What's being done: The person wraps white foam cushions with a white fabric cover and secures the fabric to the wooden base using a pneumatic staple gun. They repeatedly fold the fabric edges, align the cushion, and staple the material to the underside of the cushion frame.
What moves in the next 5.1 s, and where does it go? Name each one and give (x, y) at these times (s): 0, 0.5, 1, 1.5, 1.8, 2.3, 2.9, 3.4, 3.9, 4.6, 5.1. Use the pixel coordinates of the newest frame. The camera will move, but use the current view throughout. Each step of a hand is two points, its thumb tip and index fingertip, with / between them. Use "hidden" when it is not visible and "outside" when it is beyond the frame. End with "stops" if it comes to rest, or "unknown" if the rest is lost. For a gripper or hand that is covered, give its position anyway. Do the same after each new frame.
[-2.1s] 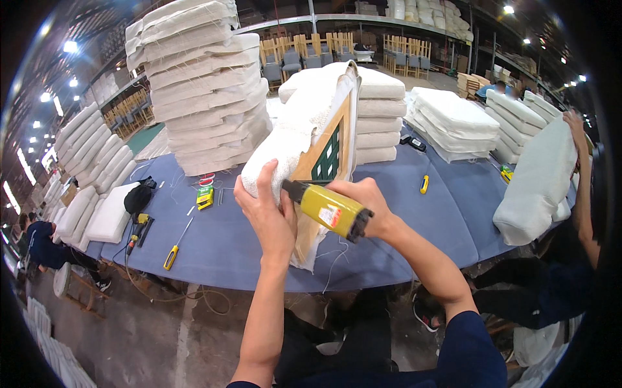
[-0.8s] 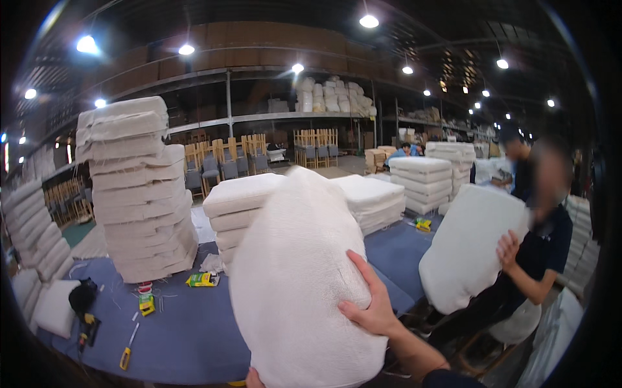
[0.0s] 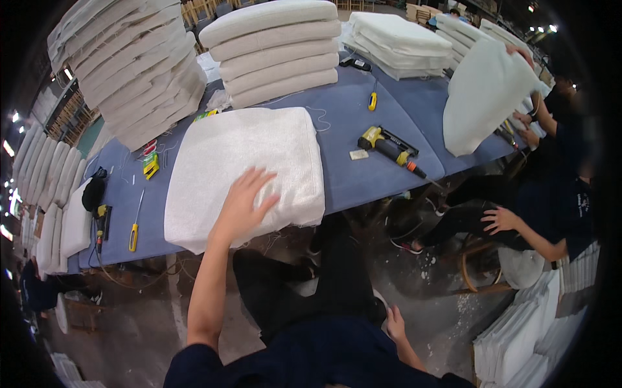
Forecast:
white fabric-covered seat cushion with wooden base: (245, 177) (252, 177) (249, 171) (253, 171) (254, 170) (255, 162) (252, 181) (255, 178) (256, 180) (146, 135) (143, 137)
left hand: (275, 202)/(274, 180) (321, 210)/(325, 180) (218, 192)/(217, 174) (184, 190)/(172, 183) (180, 204)/(169, 198) (305, 210)/(312, 182) (311, 222)/(327, 194) (312, 221)/(316, 210) (315, 221)/(321, 211) (152, 134)/(133, 108) (160, 146)/(152, 118)
right hand: (388, 308)/(392, 301) (368, 243)/(363, 238) (341, 248)/(339, 244) (317, 213)/(327, 189) (322, 215)/(322, 209) (308, 198)/(316, 185) (325, 211)/(311, 218) (325, 214)/(306, 218) (324, 216)/(310, 212) (190, 115)/(186, 144) (192, 97)/(194, 136)

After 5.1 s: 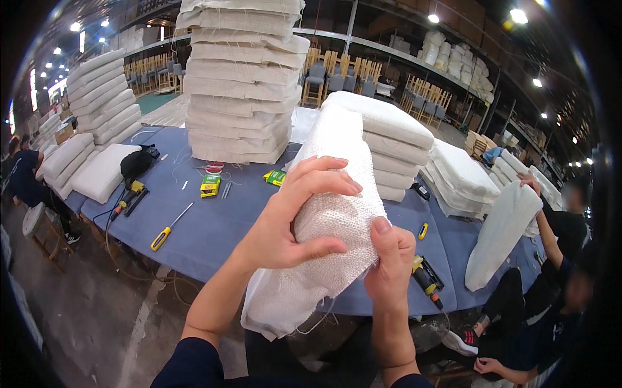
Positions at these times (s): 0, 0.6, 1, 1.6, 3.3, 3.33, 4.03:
white fabric-covered seat cushion with wooden base: (319, 218) (326, 215) (328, 216) (329, 207) (291, 214) (290, 214) (274, 217)
small flat beige tucking tool: (400, 275) (400, 275) (400, 275) (400, 275) (392, 243) (388, 229) (316, 226)
left hand: (353, 248)/(347, 215) (350, 249)/(347, 222) (345, 247)/(341, 225) (333, 265)/(300, 178) (312, 241)/(276, 185) (310, 241)/(274, 185) (320, 250)/(273, 186)
right hand: (379, 217)/(356, 241) (375, 222)/(357, 249) (369, 223)/(347, 243) (365, 220)/(340, 228) (398, 246)/(401, 245) (395, 234)/(398, 233) (310, 240)/(322, 227)

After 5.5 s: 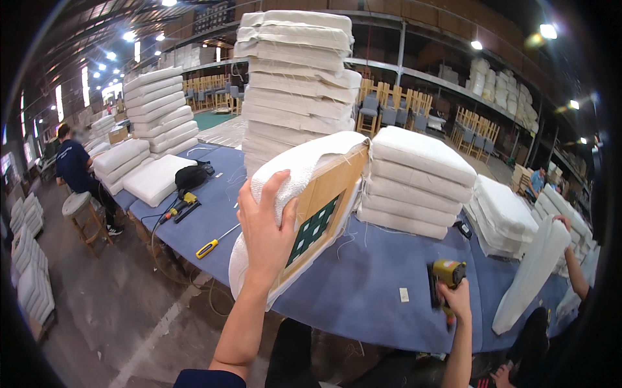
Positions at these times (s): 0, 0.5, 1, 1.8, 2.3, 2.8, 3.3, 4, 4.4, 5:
white fabric-covered seat cushion with wooden base: (301, 209) (319, 206) (351, 218) (367, 316) (357, 312) (380, 310) (401, 270) (368, 306) (356, 304) (381, 310)
yellow and black pneumatic staple gun: (447, 283) (348, 268) (389, 301) (453, 317) stops
left hand: (294, 201)/(285, 174) (302, 226)/(300, 188) (315, 247)/(287, 203) (307, 306)/(310, 285) (304, 273)/(308, 254) (310, 298)/(314, 283) outside (347, 223)/(353, 203) (328, 240)/(327, 227) (324, 240)/(322, 227)
right hand: (439, 288)/(442, 280) (330, 276)/(338, 245) (378, 305)/(388, 281) outside (408, 380)/(401, 376) (403, 352)/(419, 339) (459, 304)/(472, 257) (363, 347)/(372, 330) (372, 351)/(376, 339) outside

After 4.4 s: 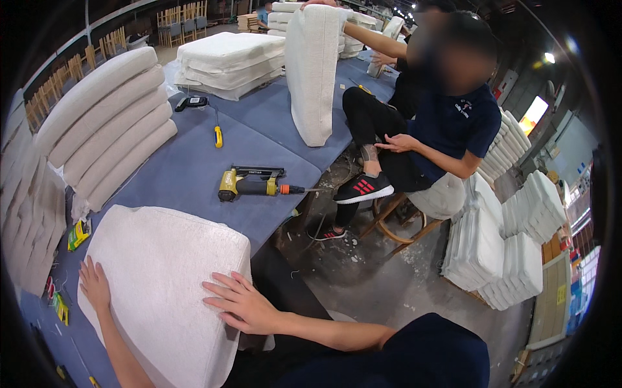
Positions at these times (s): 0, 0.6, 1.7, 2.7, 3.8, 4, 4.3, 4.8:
right hand: (221, 314)/(208, 301) outside outside outside outside (404, 321)/(371, 381) (442, 365)/outside outside

